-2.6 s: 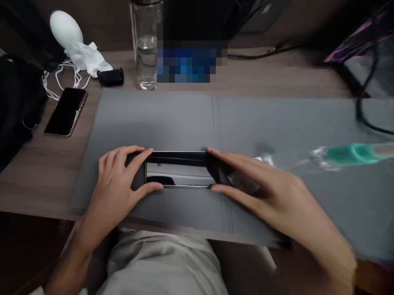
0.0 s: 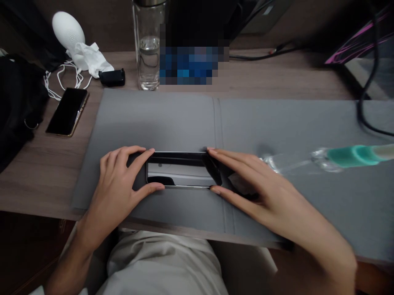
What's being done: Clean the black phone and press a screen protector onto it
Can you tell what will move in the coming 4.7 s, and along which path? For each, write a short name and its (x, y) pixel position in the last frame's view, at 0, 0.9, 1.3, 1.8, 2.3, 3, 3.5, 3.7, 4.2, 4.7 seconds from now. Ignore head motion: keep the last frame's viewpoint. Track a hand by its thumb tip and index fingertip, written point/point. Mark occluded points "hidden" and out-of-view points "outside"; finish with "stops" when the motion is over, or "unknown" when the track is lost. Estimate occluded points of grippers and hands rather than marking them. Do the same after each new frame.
left hand: (164, 184)/(152, 152) (160, 181)/(152, 153) (155, 179)/(151, 154) (153, 177)/(151, 154) (155, 178)/(151, 154) (161, 182)/(152, 152) stops
right hand: (215, 187)/(209, 151) (149, 215)/(150, 170) (146, 216)/(148, 172) (145, 216)/(146, 175) (150, 211)/(147, 175) (161, 203)/(155, 172) (170, 201)/(162, 172) (173, 200)/(165, 172) (184, 198)/(174, 171) (196, 195)/(184, 171)

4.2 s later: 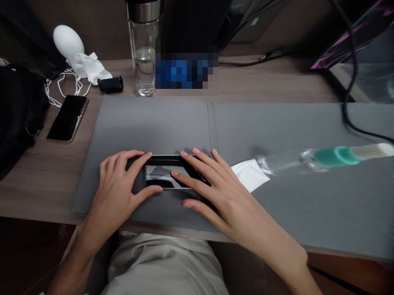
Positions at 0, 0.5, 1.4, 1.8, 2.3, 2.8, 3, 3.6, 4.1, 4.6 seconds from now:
right hand: (182, 201)/(172, 174) (193, 197)/(182, 174) (218, 191)/(202, 172) (222, 190)/(205, 171) (226, 187)/(207, 171) (228, 188)/(209, 170) (229, 187)/(209, 169) (231, 186)/(210, 170) (224, 189)/(208, 168) (208, 186)/(204, 153)

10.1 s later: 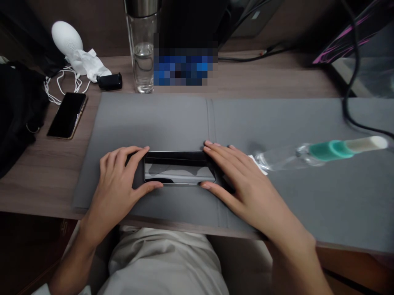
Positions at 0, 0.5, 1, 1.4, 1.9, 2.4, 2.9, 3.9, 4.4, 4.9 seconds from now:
folded white wipe: (258, 165) (258, 165) (258, 165) (258, 165) (229, 174) (197, 183) (194, 166) (195, 159) (194, 173) (189, 178)
right hand: (201, 181)/(203, 148) (202, 182)/(203, 147) (201, 182)/(206, 144) (244, 186)/(247, 169) (241, 184)/(234, 173) (205, 195)/(203, 170) (182, 195)/(190, 160) (183, 187)/(193, 157) (178, 202)/(192, 170) (173, 207)/(186, 174)

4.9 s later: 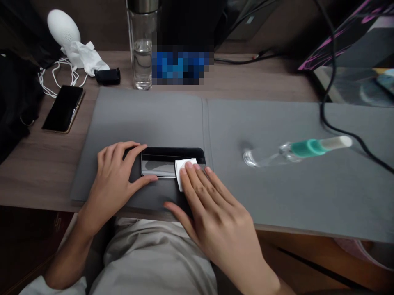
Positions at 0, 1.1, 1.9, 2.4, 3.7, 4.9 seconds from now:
folded white wipe: (184, 171) (152, 153) (146, 170) (180, 171) (192, 151) (171, 149)
left hand: (159, 177)/(146, 148) (118, 151)/(135, 137) (128, 155)/(144, 146) (133, 156)/(146, 150) (139, 158)/(147, 150) (137, 156)/(146, 150)
right hand: (169, 199)/(182, 168) (136, 180)/(150, 152) (143, 198)/(145, 170) (199, 191)/(178, 174) (183, 180)/(186, 147) (155, 182)/(159, 147)

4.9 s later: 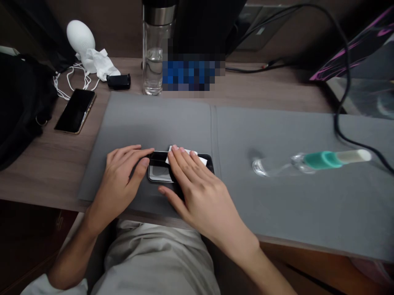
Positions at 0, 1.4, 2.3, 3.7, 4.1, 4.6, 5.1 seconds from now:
black-screened phone with pale edges: (177, 167) (177, 167) (186, 166) (191, 162) (185, 162) stops
folded white wipe: (180, 154) (201, 176) (220, 166) (175, 165) (212, 156) (225, 154) (219, 161)
left hand: (146, 158)/(154, 153) (164, 185)/(161, 152) (163, 178)/(161, 165) (151, 168)/(157, 165) (155, 169)/(159, 162) (163, 176)/(164, 159) (160, 174)/(160, 161)
right hand: (162, 186)/(167, 151) (218, 197)/(193, 174) (231, 188)/(222, 167) (184, 191)/(164, 169) (221, 179)/(209, 156) (234, 172)/(226, 151) (226, 166)/(222, 150)

